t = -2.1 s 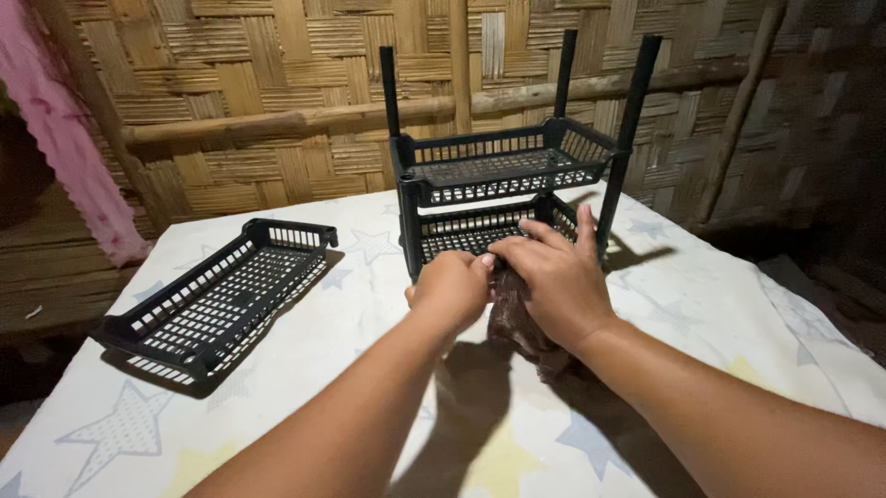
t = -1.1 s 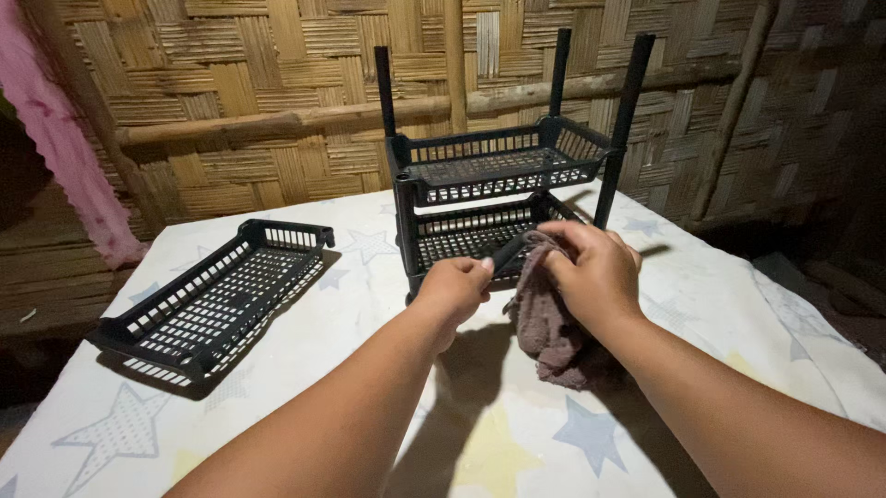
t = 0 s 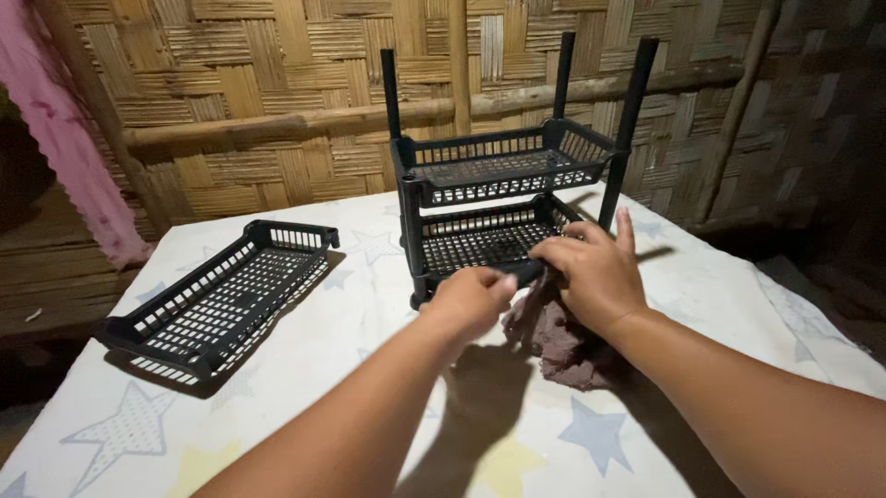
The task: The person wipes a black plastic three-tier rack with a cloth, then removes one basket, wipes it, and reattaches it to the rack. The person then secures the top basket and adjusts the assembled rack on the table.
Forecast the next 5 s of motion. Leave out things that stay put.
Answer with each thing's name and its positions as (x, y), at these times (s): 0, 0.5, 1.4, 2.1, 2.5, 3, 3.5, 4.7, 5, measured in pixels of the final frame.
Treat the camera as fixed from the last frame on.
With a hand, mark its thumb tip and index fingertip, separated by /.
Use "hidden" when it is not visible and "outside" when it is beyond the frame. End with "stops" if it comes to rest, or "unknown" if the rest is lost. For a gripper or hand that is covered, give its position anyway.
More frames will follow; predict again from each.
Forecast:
black plastic post: (527, 270) (491, 265) (518, 263) (520, 253) (524, 250) (499, 274) (496, 258) (488, 272) (487, 276)
brown cloth: (556, 339) (510, 329) (558, 327) (545, 320) (563, 326) (526, 327) (525, 322) (505, 335) (512, 330)
left hand: (511, 283)/(506, 293) (496, 259)/(501, 288) (508, 254)/(519, 286) (512, 259)/(513, 262) (511, 258)/(505, 247) (498, 265)/(503, 273) (491, 258)/(493, 262) (490, 291)/(501, 281) (487, 291)/(483, 278)
right hand: (563, 279)/(535, 255) (506, 288)/(489, 252) (543, 257)/(526, 240) (545, 260)/(516, 228) (554, 252)/(534, 226) (530, 284)/(494, 248) (524, 271)/(499, 243) (503, 299)/(473, 271) (496, 284)/(484, 254)

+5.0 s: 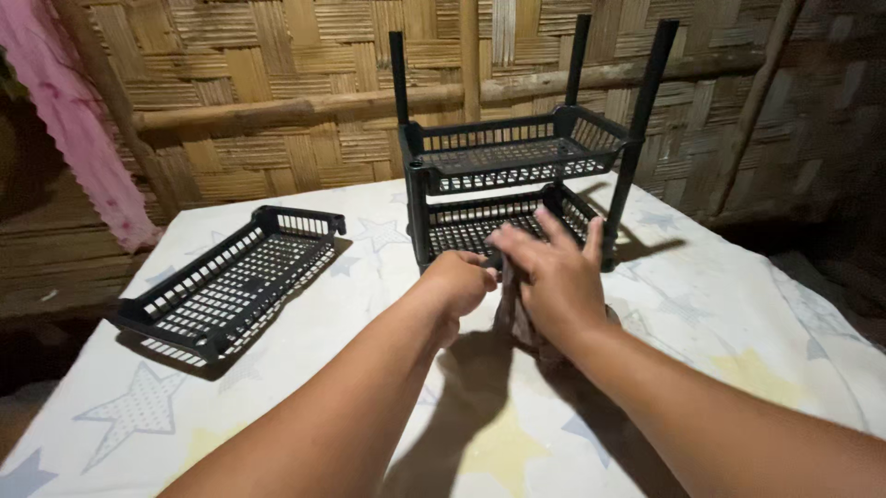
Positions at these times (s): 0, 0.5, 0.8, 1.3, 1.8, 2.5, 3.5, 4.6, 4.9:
black plastic post: (496, 261) (507, 256) (514, 246) (506, 251) (488, 249) (509, 242) (456, 220) (422, 90) (422, 91)
brown cloth: (521, 315) (543, 318) (537, 309) (527, 304) (512, 306) (551, 309) (568, 314) stops
left hand: (496, 277)/(492, 263) (498, 242)/(502, 285) (493, 256)/(500, 274) (493, 263)/(492, 267) (488, 254)/(485, 249) (487, 230)/(497, 255) (436, 263)/(446, 259) (423, 140)/(415, 130) (423, 143)/(415, 134)
right hand: (505, 270)/(493, 239) (531, 265)/(515, 238) (539, 252)/(519, 216) (536, 260)/(512, 221) (505, 264)/(491, 228) (541, 239)/(519, 217) (491, 236)/(488, 214) (419, 103)/(415, 90) (419, 106)/(417, 97)

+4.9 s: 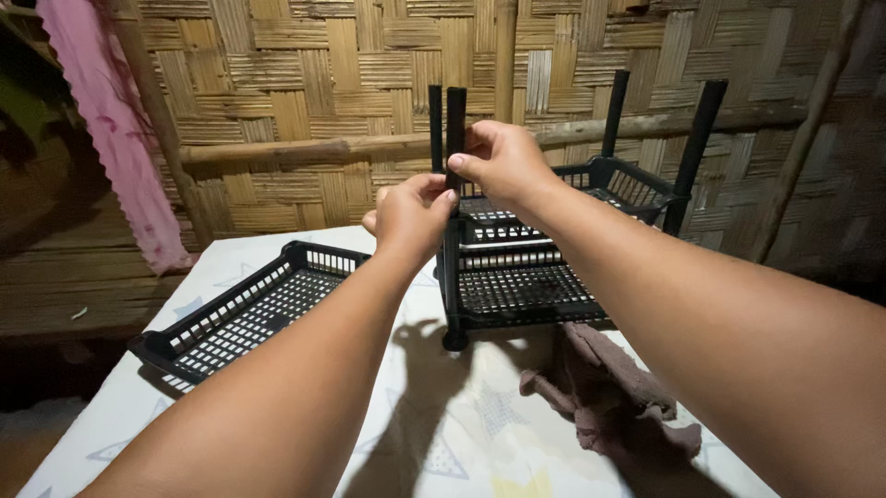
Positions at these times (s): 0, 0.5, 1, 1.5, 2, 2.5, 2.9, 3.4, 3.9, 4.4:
left hand: (454, 197)/(447, 187) (465, 191)/(461, 176) (452, 192)/(456, 190) (447, 201)/(460, 203) (452, 184)/(441, 178) (455, 182)/(454, 192) (443, 203)/(443, 199) (447, 189)/(448, 186) (474, 244)/(408, 183) (448, 262)/(438, 242)
right hand: (453, 161)/(451, 153) (454, 146)/(458, 87) (431, 127)/(429, 92) (430, 134)/(435, 98) (437, 117)/(426, 78) (443, 122)/(437, 106) (436, 110)/(433, 88) (430, 113)/(434, 95) (568, 239)/(581, 173) (588, 234)/(572, 203)

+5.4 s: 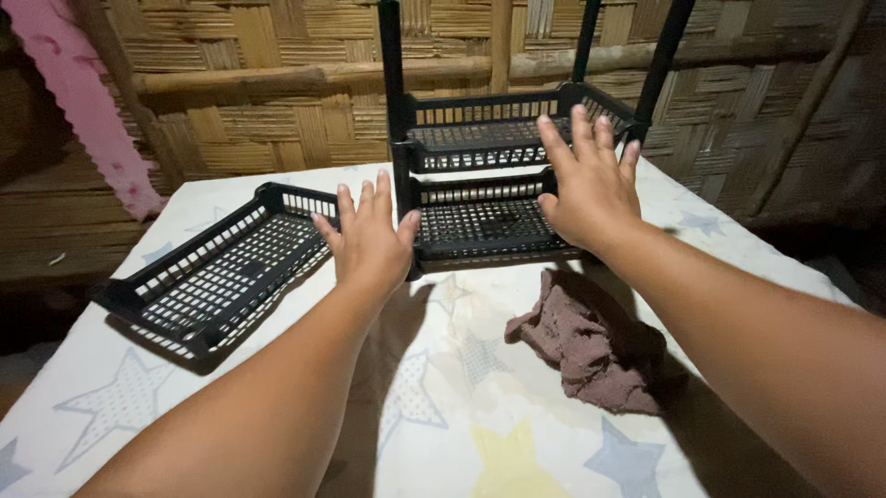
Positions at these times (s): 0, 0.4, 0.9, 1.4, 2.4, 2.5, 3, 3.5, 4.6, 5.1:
black plastic post: (393, 69) (393, 69) (393, 69) (386, 93) (396, 76) stops
brown cloth: (587, 340) (587, 340) (587, 340) (587, 340) (592, 361) (605, 360) (658, 312) (609, 362) (556, 365) (521, 395)
black plastic basket tray: (228, 270) (221, 277) (266, 290) (272, 279) (325, 319) (354, 320) (466, 297) (508, 302) (494, 295) (526, 230)
black plastic tiered rack: (505, 163) (505, 163) (509, 169) (487, 158) (520, 176) stops
left hand: (417, 215)/(379, 173) (322, 299)/(276, 253) (304, 330)/(298, 318) (311, 308)/(314, 303) (361, 363)/(365, 348) (382, 369)/(386, 361) (491, 326)/(495, 328) (485, 365)/(460, 283) (439, 382)/(377, 281) (473, 316)/(410, 218)
right hand: (545, 200)/(543, 120) (517, 259)/(514, 184) (530, 263)/(523, 237) (503, 225)/(508, 221) (563, 323)/(555, 302) (588, 313)/(581, 299) (671, 224)/(675, 222) (595, 303)/(603, 292) (545, 369)/(528, 321) (498, 311)/(459, 261)

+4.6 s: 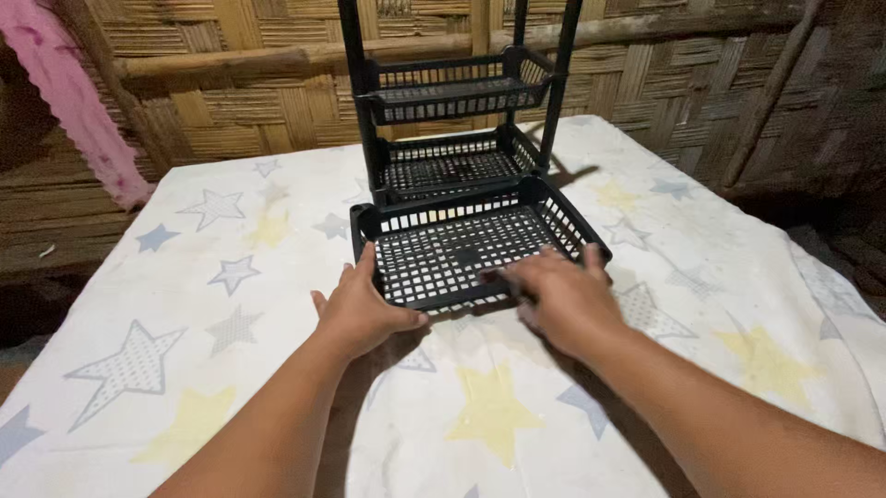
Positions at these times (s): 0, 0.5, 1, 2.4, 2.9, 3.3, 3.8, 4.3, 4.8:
brown cloth: (523, 293) (483, 302) (502, 320) (518, 306) (512, 312) (559, 299) (486, 324) (493, 343) (475, 308)
black plastic basket tray: (473, 249) (499, 185) (514, 188) (502, 186) (479, 157) (441, 160) (466, 166) (470, 165) (467, 158)
left hand: (425, 327)/(366, 240) (454, 264)/(395, 178) (451, 259)/(427, 164) (446, 193)/(366, 95) (465, 179)/(377, 133) (401, 138)/(357, 80) (434, 190)/(386, 119) (442, 240)/(410, 176) (447, 249)/(408, 182)
right hand: (520, 310)/(504, 270) (475, 255)/(439, 211) (506, 271)/(481, 233) (552, 267)/(544, 245) (528, 265)/(511, 243) (580, 237)/(580, 227) (465, 263)/(460, 245) (480, 303)/(451, 287) (478, 276)/(465, 267)

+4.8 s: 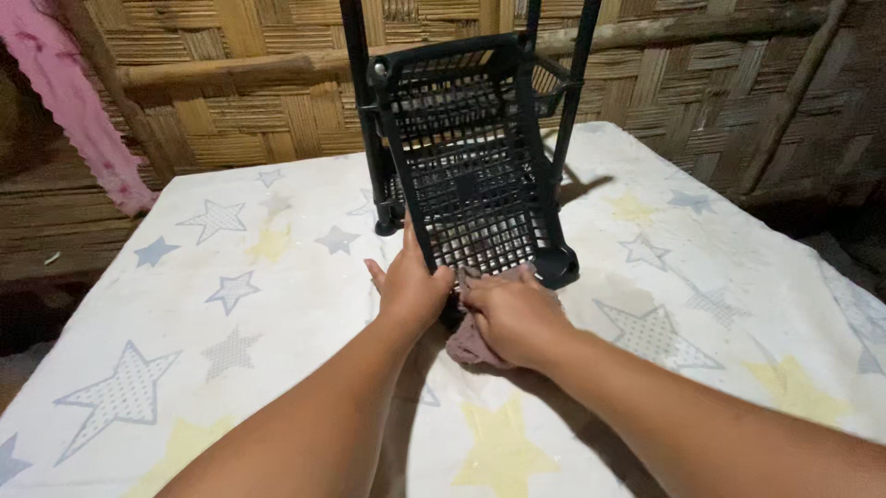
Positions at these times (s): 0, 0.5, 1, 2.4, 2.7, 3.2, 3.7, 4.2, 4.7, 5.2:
brown cloth: (475, 339) (476, 344) (543, 314) (525, 341) (601, 312) (568, 331) (539, 315) (518, 352) (583, 333) (564, 329)
black plastic basket tray: (465, 177) (464, 179) (461, 162) (506, 104) (529, 93) (521, 184) (504, 182) (549, 177) (548, 186) (531, 201)
left hand: (444, 275)/(402, 203) (445, 289)/(401, 216) (417, 222)/(390, 180) (429, 159)/(426, 137) (458, 167)/(380, 127) (397, 176)/(391, 162) (373, 156)/(385, 149) (414, 154)/(422, 160) (416, 144)/(406, 144) (427, 175)/(415, 159)
right hand: (478, 305)/(464, 294) (489, 309)/(468, 295) (561, 237)/(570, 236) (526, 277)/(486, 243) (502, 262)/(484, 226) (416, 327)/(413, 284) (557, 246)/(555, 234) (512, 303)/(471, 266) (488, 291)/(462, 267) (596, 280)/(574, 253)

